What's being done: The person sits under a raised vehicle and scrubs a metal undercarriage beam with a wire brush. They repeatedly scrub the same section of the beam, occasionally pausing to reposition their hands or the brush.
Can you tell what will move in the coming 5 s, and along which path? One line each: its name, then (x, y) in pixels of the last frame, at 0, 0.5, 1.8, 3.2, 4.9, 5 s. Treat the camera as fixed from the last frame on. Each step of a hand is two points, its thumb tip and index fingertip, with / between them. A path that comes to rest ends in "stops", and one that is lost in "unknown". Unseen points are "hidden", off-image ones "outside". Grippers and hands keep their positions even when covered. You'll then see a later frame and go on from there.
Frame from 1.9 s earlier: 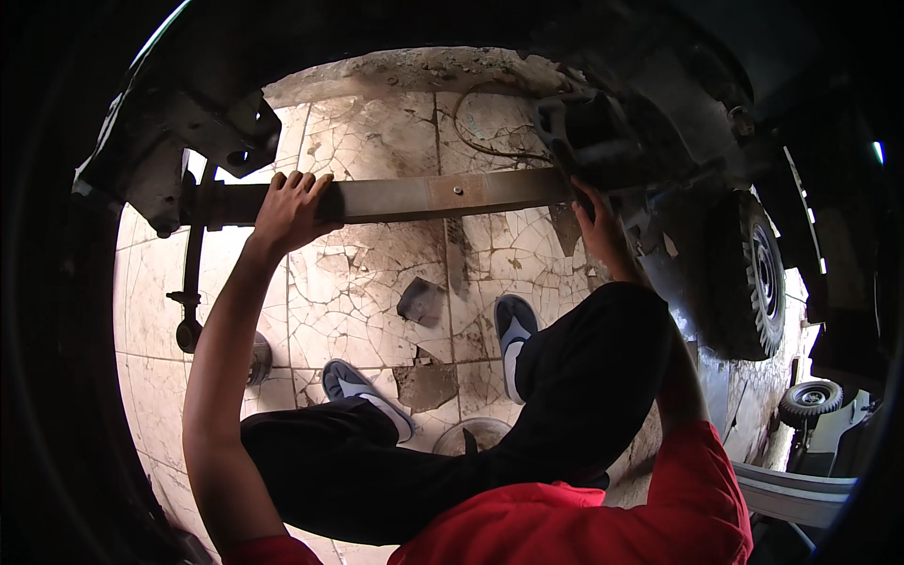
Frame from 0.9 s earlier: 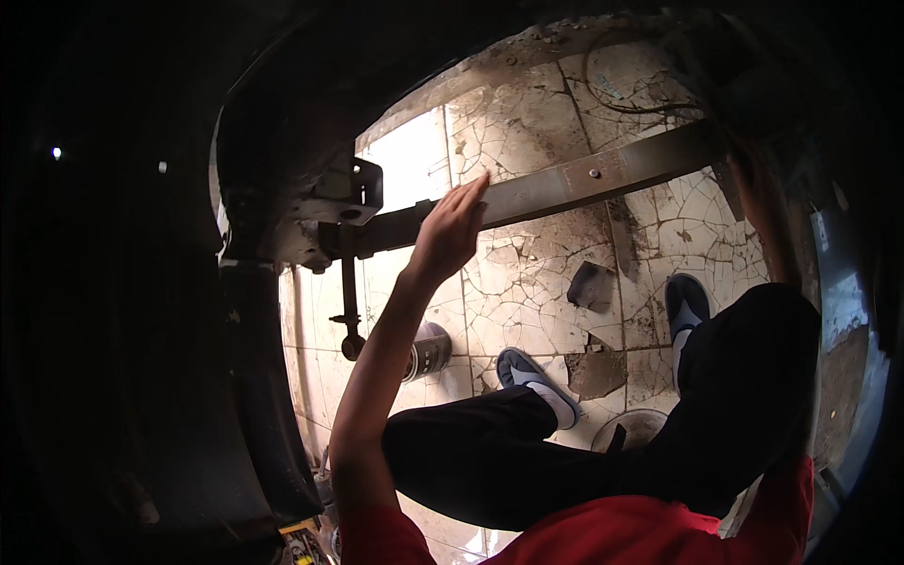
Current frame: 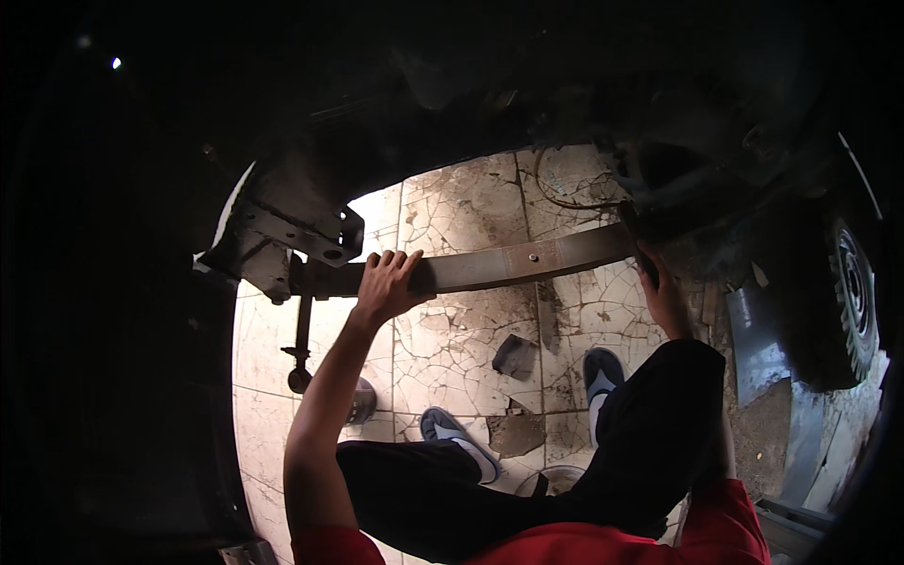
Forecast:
wire brush: (640, 251) (652, 254) hidden (629, 233) (642, 245) (654, 244)
right hand: (639, 270)/(642, 242) (649, 268)/(653, 240) (672, 247)/(672, 229) (631, 251)/(630, 224) (649, 264)/(648, 241) (656, 258)/(657, 237)

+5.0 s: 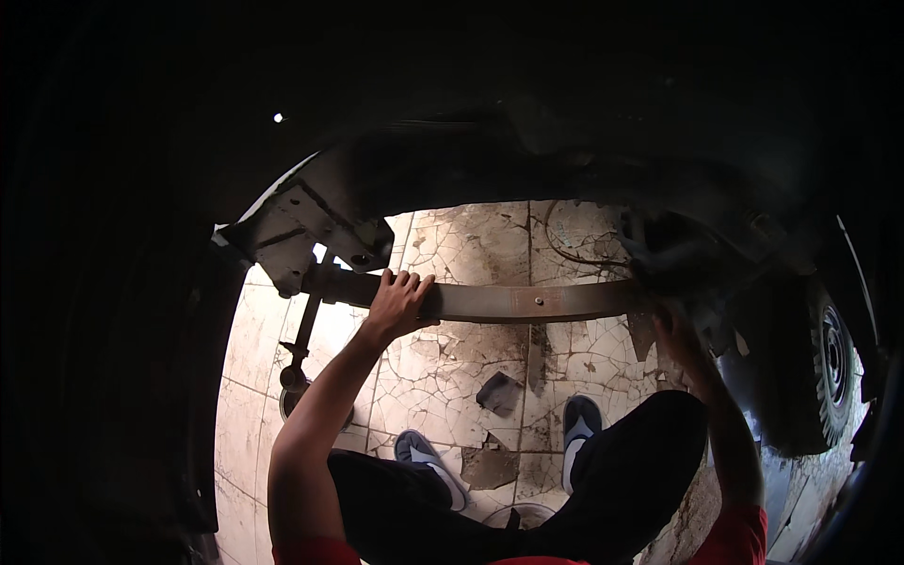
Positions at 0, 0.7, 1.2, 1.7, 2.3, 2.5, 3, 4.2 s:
wire brush: (651, 301) (630, 283) (625, 287) (637, 290) (653, 282) (624, 295) (653, 290) (638, 297)
right hand: (651, 314)/(654, 295) (634, 299)/(633, 278) (633, 304)/(631, 281) (641, 312)/(642, 290) (648, 295)/(655, 271) (629, 315)/(632, 288) (652, 307)/(656, 282) (642, 312)/(642, 286)

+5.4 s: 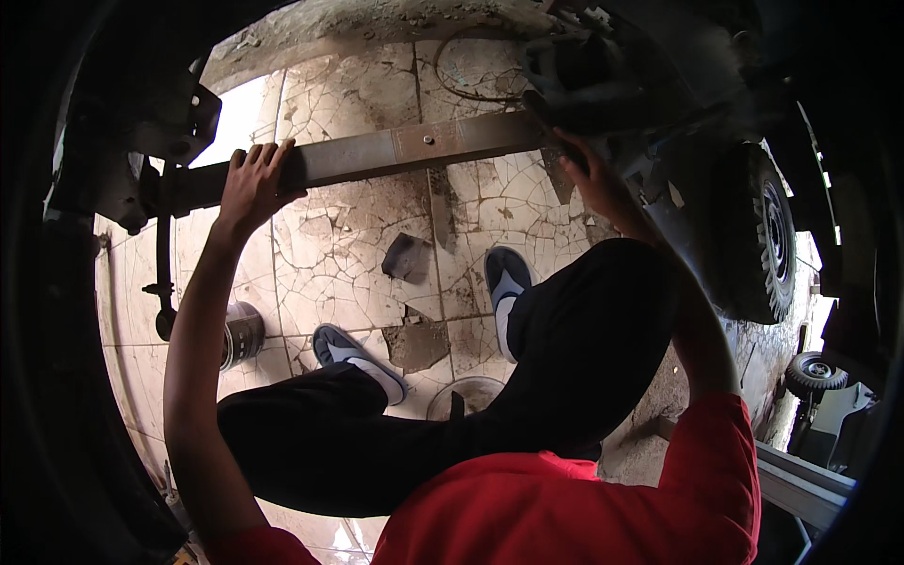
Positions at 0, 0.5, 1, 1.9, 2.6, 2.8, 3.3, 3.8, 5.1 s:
wire brush: (555, 133) (575, 114) (572, 104) (578, 105) (557, 129) (567, 99) (546, 102) (532, 114) (559, 121)
right hand: (560, 154)/(558, 124) (570, 135)/(570, 107) (564, 126)/(567, 98) (572, 128)/(576, 105) (561, 148)/(561, 117) (555, 121)/(559, 94) (548, 130)/(549, 102) (539, 139)/(538, 110) (558, 147)/(560, 118)

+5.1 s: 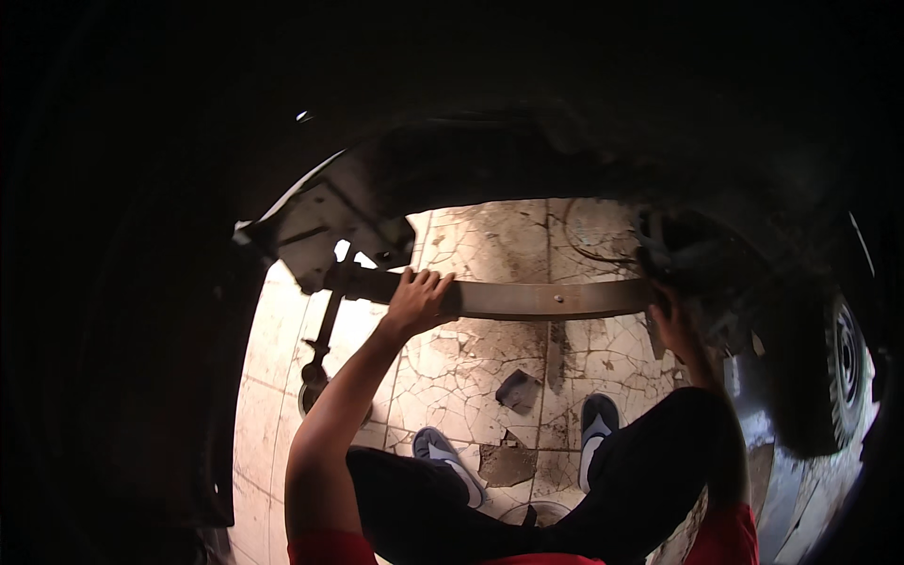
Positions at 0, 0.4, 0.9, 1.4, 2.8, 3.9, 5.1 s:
wire brush: (654, 287) (662, 293) (668, 305) (668, 281) (654, 297) (669, 294) (660, 287)

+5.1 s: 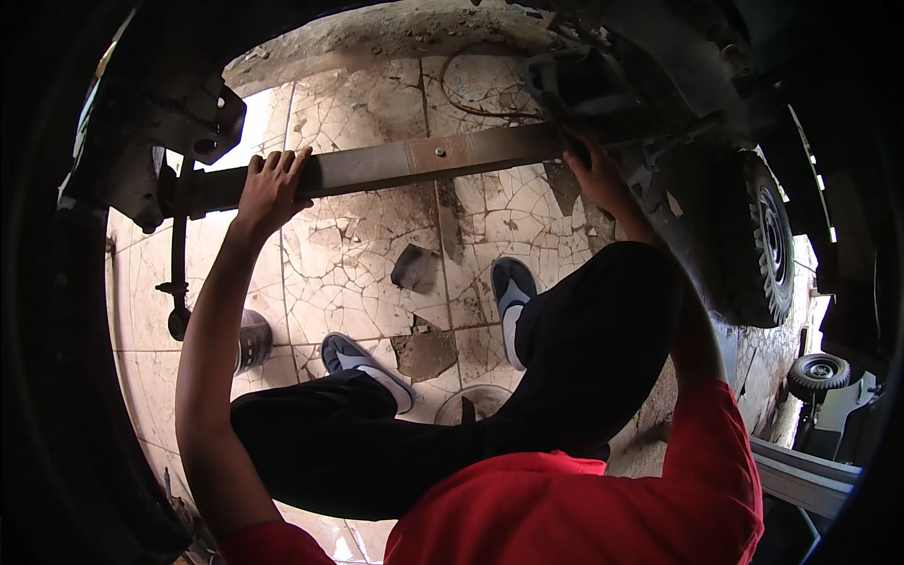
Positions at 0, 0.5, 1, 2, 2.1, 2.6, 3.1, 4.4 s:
wire brush: (571, 136) (567, 153) (596, 137) (568, 123) (551, 126) (513, 228) (490, 230) (513, 235)
dark piece of sandpaper: (415, 268) (415, 268) (415, 268) (415, 268) (415, 268) (415, 268) (424, 272) (513, 139)
left hand: (307, 203)/(309, 144) (306, 204)/(308, 146) (307, 199)/(312, 145) (302, 201)/(310, 146) (299, 203)/(306, 147) (410, 264)/(407, 251) (415, 275)/(405, 251) (521, 161)/(502, 140)
right hand: (569, 159)/(572, 133) (570, 177)/(571, 146) (587, 155)/(590, 131) (561, 146)/(562, 119) (558, 147)/(557, 119) (529, 257)/(515, 231) (503, 251)/(492, 223) (513, 369)/(465, 325)

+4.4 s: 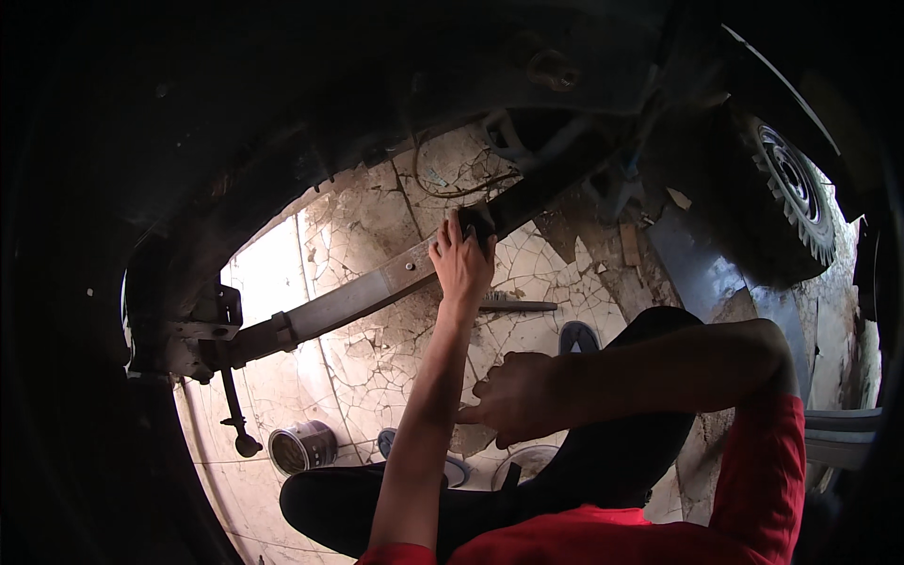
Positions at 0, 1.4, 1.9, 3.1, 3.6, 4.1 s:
dark piece of sandpaper: (476, 223) (497, 203) (510, 193) (487, 210) (499, 209) (500, 205)
left hand: (492, 240)/(470, 226) (558, 245)/(520, 196) (537, 218)/(520, 188) (511, 232)/(497, 207) (526, 235)/(513, 210) (531, 224)/(514, 199)
right hand: (500, 446)/(456, 415) (428, 369)/(420, 351) (433, 365)/(429, 343) (451, 371)/(420, 336) (446, 383)/(409, 346) (452, 387)/(415, 354)

